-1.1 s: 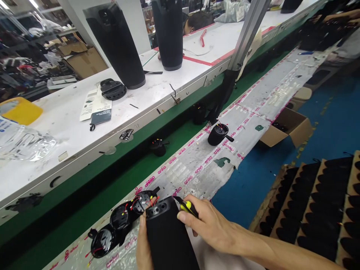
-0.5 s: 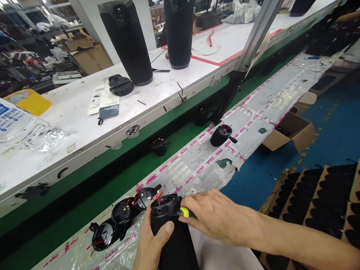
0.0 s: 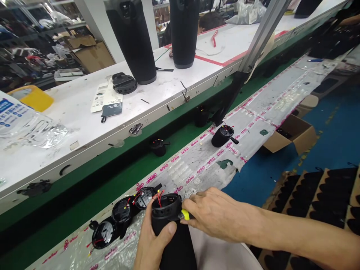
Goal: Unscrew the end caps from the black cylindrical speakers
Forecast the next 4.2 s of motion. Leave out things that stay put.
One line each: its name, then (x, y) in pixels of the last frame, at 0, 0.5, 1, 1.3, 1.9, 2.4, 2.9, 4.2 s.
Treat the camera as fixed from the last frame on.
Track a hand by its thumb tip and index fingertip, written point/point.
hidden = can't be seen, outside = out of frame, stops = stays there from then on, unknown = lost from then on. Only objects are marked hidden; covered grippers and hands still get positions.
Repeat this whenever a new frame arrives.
black cylindrical speaker: (174, 235) (176, 233) (176, 234) (176, 235) (175, 236) (173, 235) (170, 230) (165, 225)
yellow and black utility knife: (187, 215) (188, 214) (189, 213) (189, 212) (190, 216) (186, 216) (196, 204) (197, 189)
left hand: (174, 216)/(160, 194) (176, 214)/(162, 193) (176, 214)/(162, 193) (177, 214)/(160, 194) (178, 217)/(160, 195) (178, 215)/(163, 194) (152, 203)/(170, 200) (146, 209)/(145, 204)
right hand: (185, 222)/(192, 213) (187, 222)/(193, 211) (188, 218)/(193, 210) (187, 216)/(195, 211) (199, 216)/(197, 219) (192, 218)/(192, 217) (191, 210)/(190, 209) (192, 192)/(193, 190)

